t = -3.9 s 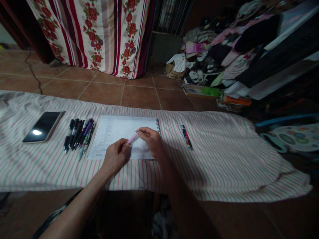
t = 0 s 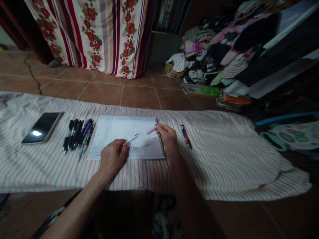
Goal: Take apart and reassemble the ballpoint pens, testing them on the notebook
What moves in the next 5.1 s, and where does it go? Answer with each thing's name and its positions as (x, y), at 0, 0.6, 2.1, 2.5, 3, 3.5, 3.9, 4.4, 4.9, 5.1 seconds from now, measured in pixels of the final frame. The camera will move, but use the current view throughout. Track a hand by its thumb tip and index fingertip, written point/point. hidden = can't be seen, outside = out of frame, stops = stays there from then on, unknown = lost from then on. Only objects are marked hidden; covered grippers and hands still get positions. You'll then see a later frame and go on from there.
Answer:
white ink refill: (131, 139) (132, 139) (131, 142) (129, 141) (128, 140) (126, 135) (132, 135) (135, 135) (141, 135) (138, 135)
left hand: (127, 144)/(127, 144) (128, 143)/(126, 144) (125, 146)/(127, 143) (123, 144)/(124, 143) (122, 143)/(123, 143) (122, 140)/(123, 139) (129, 141)/(130, 140) (129, 142)/(130, 140) (126, 144)/(126, 142) (128, 145)/(128, 143)
right hand: (156, 125)/(155, 126) (160, 131)/(158, 128) (139, 140)/(137, 138) (142, 138)/(139, 138) (142, 137)/(140, 136) (137, 135)/(136, 137) (132, 138)/(131, 141) (136, 134)/(136, 137) (145, 131)/(143, 135) (142, 131)/(140, 135)

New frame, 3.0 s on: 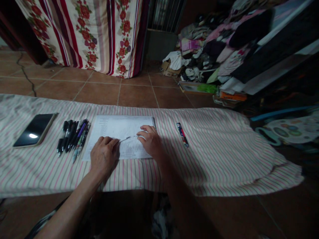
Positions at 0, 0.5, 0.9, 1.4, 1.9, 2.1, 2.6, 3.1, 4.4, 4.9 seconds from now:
white ink refill: (124, 139) (122, 134) (128, 135) (131, 134) (137, 134) (134, 135) (131, 135) stops
left hand: (118, 143)/(119, 142) (118, 140)/(119, 139) (124, 141)/(126, 139) (125, 142)/(126, 140) (122, 143)/(122, 141) (124, 144)/(124, 143) (125, 146)/(125, 145) (121, 141)/(123, 137) (120, 136)/(121, 135) (114, 136)/(114, 132)
right hand: (138, 137)/(136, 135) (132, 135)/(132, 136) (128, 137)/(126, 140) (131, 133)/(132, 137) (141, 130)/(139, 134) (138, 130)/(136, 134) (137, 132)/(135, 135) (143, 128)/(141, 132) (142, 126)/(139, 130) (141, 129)/(140, 129)

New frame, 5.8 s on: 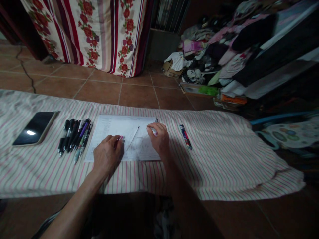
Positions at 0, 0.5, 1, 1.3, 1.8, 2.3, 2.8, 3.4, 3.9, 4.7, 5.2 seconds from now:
pink pen rear barrel with clip: (121, 139) (126, 137) (128, 140) (127, 140) (128, 139) (130, 138) (133, 139) (133, 139) (130, 140) stops
white ink refill: (134, 136) (134, 136) (135, 135) (135, 135) (140, 128) (153, 127) stops
left hand: (121, 140)/(120, 139) (127, 139)/(125, 139) (132, 143)/(126, 144) (129, 142)/(126, 145) (134, 139)/(131, 143) (133, 140)/(134, 140) (135, 141)/(135, 139) (135, 142)/(136, 140) (133, 141)/(134, 140) (128, 142)/(128, 136) (129, 141)/(129, 136)
right hand: (149, 128)/(147, 128) (162, 124)/(158, 122) (159, 125)/(155, 123) (156, 125)/(152, 122) (139, 130)/(140, 137) (154, 121)/(149, 127) stops

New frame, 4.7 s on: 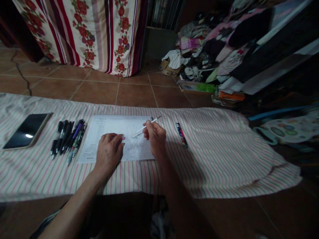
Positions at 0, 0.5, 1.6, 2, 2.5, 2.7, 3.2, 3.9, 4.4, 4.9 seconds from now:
left hand: (123, 142)/(122, 135) (123, 141)/(123, 136) (123, 139)/(123, 140) (121, 137)/(122, 137) (121, 135)/(121, 135) (121, 135)/(121, 135) (120, 135)/(121, 134) (118, 142)/(117, 142) (113, 141)/(117, 135) (118, 145)/(123, 142)

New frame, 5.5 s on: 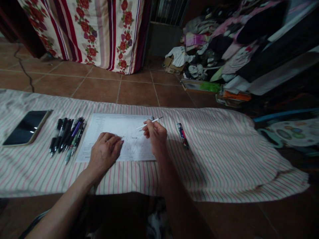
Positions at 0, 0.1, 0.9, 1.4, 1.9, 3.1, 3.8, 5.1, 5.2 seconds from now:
pink pen rear barrel with clip: (122, 141) (121, 142) (121, 140) hidden hidden hidden (101, 150) stops
white ink refill: (150, 123) (150, 124) (149, 125) (150, 126) (152, 126) (145, 126) (141, 127) stops
left hand: (121, 141)/(121, 140) (118, 139)/(118, 139) (119, 135)/(120, 136) (124, 135)/(122, 136) (121, 139)/(121, 136) (124, 134)/(126, 131) (126, 136)/(130, 135) stops
right hand: (148, 120)/(144, 125) (149, 120)/(144, 125) (147, 122)/(143, 127) (148, 122)/(145, 127) (150, 122)/(146, 126) (144, 122)/(140, 127) (141, 123)/(137, 128) stops

